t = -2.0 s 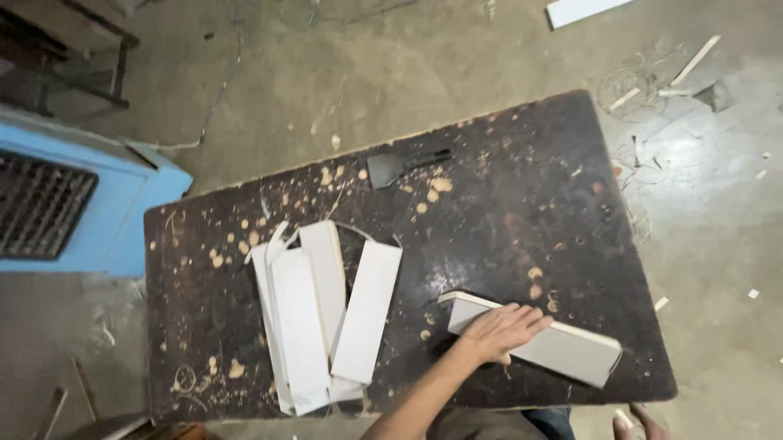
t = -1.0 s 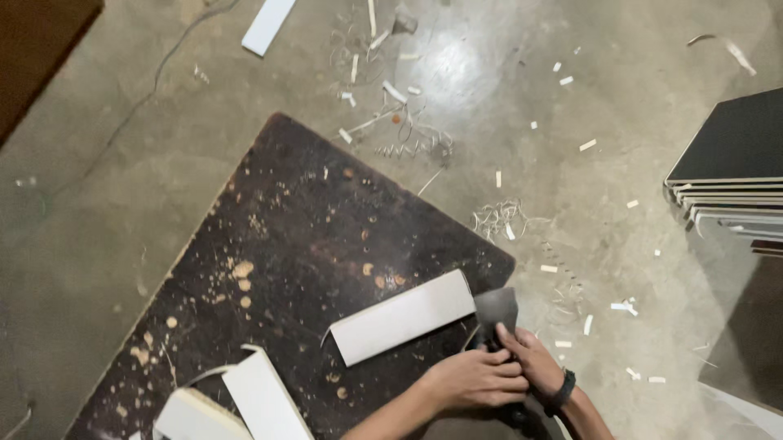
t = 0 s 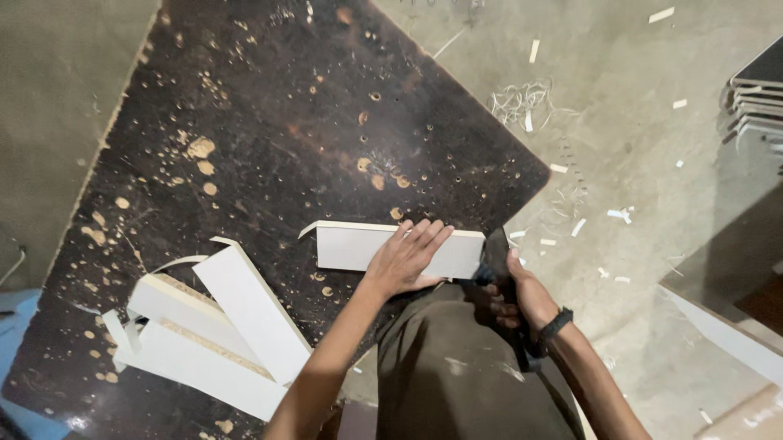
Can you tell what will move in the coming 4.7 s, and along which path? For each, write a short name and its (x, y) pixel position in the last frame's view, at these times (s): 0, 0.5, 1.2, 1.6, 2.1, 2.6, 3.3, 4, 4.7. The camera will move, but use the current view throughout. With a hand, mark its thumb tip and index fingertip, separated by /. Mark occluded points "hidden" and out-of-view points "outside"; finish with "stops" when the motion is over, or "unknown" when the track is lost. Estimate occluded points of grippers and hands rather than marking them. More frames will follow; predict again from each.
metal scraper with black handle: (504, 279) (515, 271) (501, 261) (610, 365) (574, 365) (752, 313) (586, 273) (496, 265) (404, 221)
white and dark grey laminated board: (400, 251) (404, 255) (397, 266) (456, 326) (426, 344) (432, 384) (410, 229) (404, 225) (379, 222)
left hand: (442, 280)/(448, 225) (442, 289)/(455, 236) (439, 291)/(436, 239) (494, 338)/(464, 314) (491, 331)/(461, 339) (481, 349)/(452, 359) (448, 259)/(450, 211) (347, 177)/(330, 163) (338, 188)/(332, 169)
right hand: (517, 245)/(499, 291) (517, 239)/(517, 287) (507, 235)/(495, 270) (546, 383)/(589, 311) (544, 347)/(541, 328) (685, 268)/(685, 273) (563, 273)/(577, 272) (482, 261)/(505, 230) (385, 224)/(384, 183)

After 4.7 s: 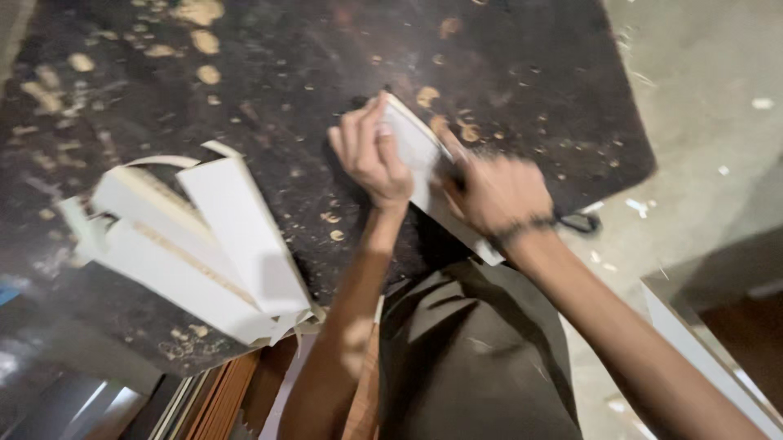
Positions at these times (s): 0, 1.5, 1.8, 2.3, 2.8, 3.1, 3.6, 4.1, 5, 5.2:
metal scraper with black handle: (459, 177) (540, 280) (560, 274) (578, 284) (566, 260) (571, 267) (584, 261) (545, 236) (432, 157) (445, 153)
white and dark grey laminated board: (431, 175) (450, 188) (451, 193) (422, 183) (446, 173) (447, 167) (447, 167) (459, 162) (420, 197) (422, 182)
left hand: (386, 121)/(382, 92) (468, 257)/(533, 176) (469, 257)/(526, 184) (455, 251)/(498, 180) (491, 189)/(503, 143) (551, 274)/(569, 223) (479, 180)/(482, 162) (375, 96)/(372, 70) (372, 107)/(379, 86) (373, 95)/(383, 72)
right hand: (434, 177)/(443, 123) (568, 250)/(531, 287) (562, 237)/(553, 265) (561, 279)/(600, 250) (541, 267)/(577, 224) (545, 295)/(604, 232) (555, 258)/(606, 216) (534, 235)/(563, 198) (418, 161)/(423, 122) (423, 156)/(435, 103)

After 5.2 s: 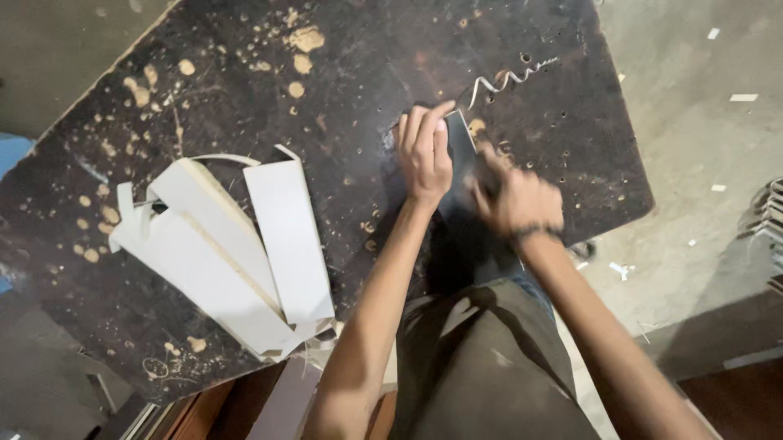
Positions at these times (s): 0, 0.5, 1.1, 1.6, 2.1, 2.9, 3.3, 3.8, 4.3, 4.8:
metal scraper with black handle: (487, 181) (585, 209) (611, 329) (631, 338) (585, 298) (580, 278) (636, 288) (631, 291) (587, 258) (587, 250)
white and dark grey laminated board: (471, 202) (466, 193) (369, 14) (386, 19) stops
white and dark grey laminated board with sticker: (289, 242) (289, 242) (289, 242) (419, 229) (497, 201) (487, 214) (494, 207) (488, 189) stops
left hand: (437, 123)/(445, 106) (502, 201)/(421, 164) (351, 97)/(296, 37) (449, 226)/(432, 199) (511, 241)/(526, 211) (503, 179)/(503, 138) (503, 169)/(505, 129) (585, 252)/(582, 242) (455, 139)/(455, 112) (440, 134)/(435, 117)
right hand: (467, 181)/(480, 138) (569, 213)/(600, 183) (585, 319)/(623, 316) (671, 301)/(633, 314) (613, 274)/(578, 309) (569, 242)/(562, 269) (623, 296)/(649, 273) (604, 302)/(655, 263) (571, 260)/(611, 233) (564, 256)/(590, 223)

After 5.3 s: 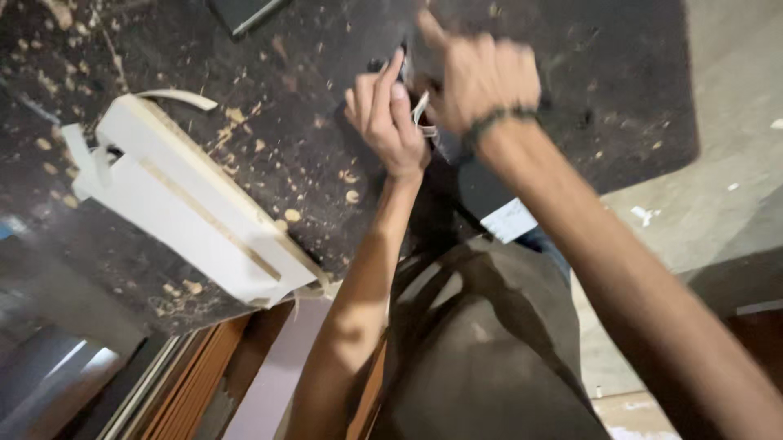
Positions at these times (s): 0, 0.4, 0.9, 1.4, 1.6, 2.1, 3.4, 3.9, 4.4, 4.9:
metal scraper with black handle: (431, 79) (552, 142) (646, 289) (598, 264) (589, 259) (668, 247) (663, 262) (669, 261) (674, 263) (688, 263)
white and dark grey laminated board with sticker: (462, 177) (463, 166) (536, 98) (501, 169) (493, 184) (495, 195) (526, 159) stops
left hand: (391, 93)/(391, 60) (380, 100)/(363, 67) (546, 129)/(516, 58) (497, 231)/(545, 162) (496, 233)/(538, 150) (483, 209)/(530, 172) (622, 233)/(612, 232) (630, 223)/(625, 230) (649, 235)/(641, 229) (682, 232)/(666, 222)
right hand: (414, 104)/(426, 31) (505, 187)/(605, 95) (633, 269)/(662, 257) (637, 233)/(586, 271) (622, 223)/(575, 255) (660, 235)/(657, 245) (619, 271)/(688, 217) (637, 279)/(693, 218) (632, 277)/(695, 222) (646, 280)/(711, 221)

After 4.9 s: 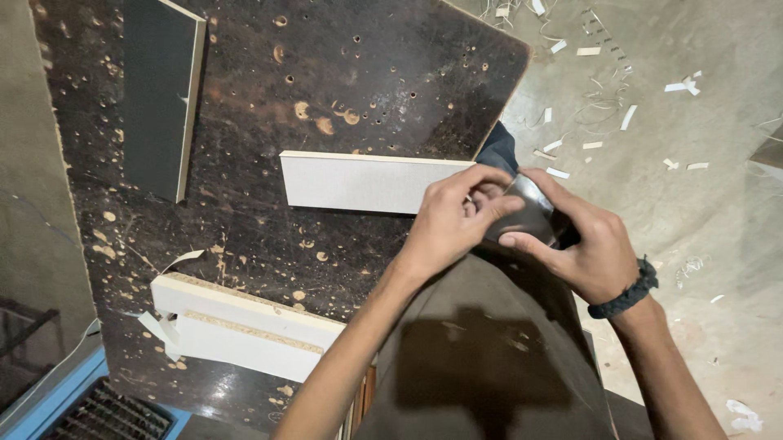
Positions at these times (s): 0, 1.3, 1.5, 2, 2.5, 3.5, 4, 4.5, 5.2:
metal scraper with black handle: (532, 213) (501, 195) (487, 199) (330, 170) (692, 259) (619, 256) hidden hidden (492, 255)
white and dark grey laminated board with sticker: (377, 183) (384, 190) (371, 192) (366, 228) (376, 217) (177, 92) (176, 115) stops
white and dark grey laminated board: (250, 346) (250, 346) (250, 346) (250, 346) (250, 346) (250, 346) (247, 367) (213, 350) (380, 198)
left hand: (509, 191)/(501, 186) (295, 171)/(290, 164) (291, 176)/(283, 161) (282, 191)/(284, 171) (362, 204)/(329, 167) (239, 134)/(133, 75) (238, 339)/(205, 386) (227, 348)/(180, 391) (299, 174)/(272, 152)
right hand: (507, 242)/(531, 170) (475, 207)/(491, 162) (471, 212)/(478, 166) (315, 183)/(301, 151) (722, 202)/(684, 212) (600, 233)/(601, 214) unknown

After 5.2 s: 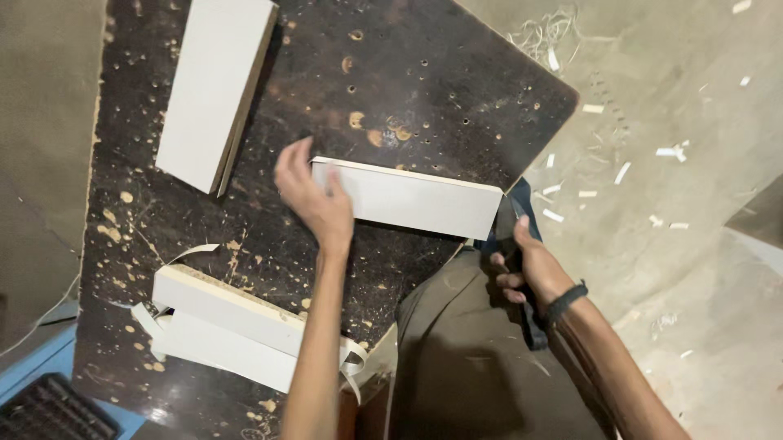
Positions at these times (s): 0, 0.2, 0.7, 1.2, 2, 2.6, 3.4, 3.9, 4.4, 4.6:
metal scraper with black handle: (514, 254) (511, 252) (569, 234) (548, 214) (456, 216) (460, 182) (538, 242) (545, 224) (576, 234) (557, 224)
white and dark grey laminated board: (406, 199) (400, 206) (402, 207) (401, 205) (371, 198) (370, 216) (421, 184) (423, 197) (404, 192) (406, 182)
left hand: (342, 167)/(322, 142) (307, 165)/(307, 161) (309, 171)/(311, 165) (305, 168)/(309, 162) (303, 179)/(306, 160) (335, 180)/(277, 207) (430, 220)/(457, 175) (446, 236)/(446, 161) (420, 229)/(430, 167) (507, 250)/(503, 170)
right hand: (522, 216)/(499, 250) (515, 211)/(490, 244) (573, 206)/(551, 226) (527, 227)/(559, 177) (432, 228)/(436, 183) (433, 215)/(471, 144) (554, 201)/(526, 247) (533, 185)/(525, 221) (564, 242)/(601, 200) (547, 250)/(582, 191)

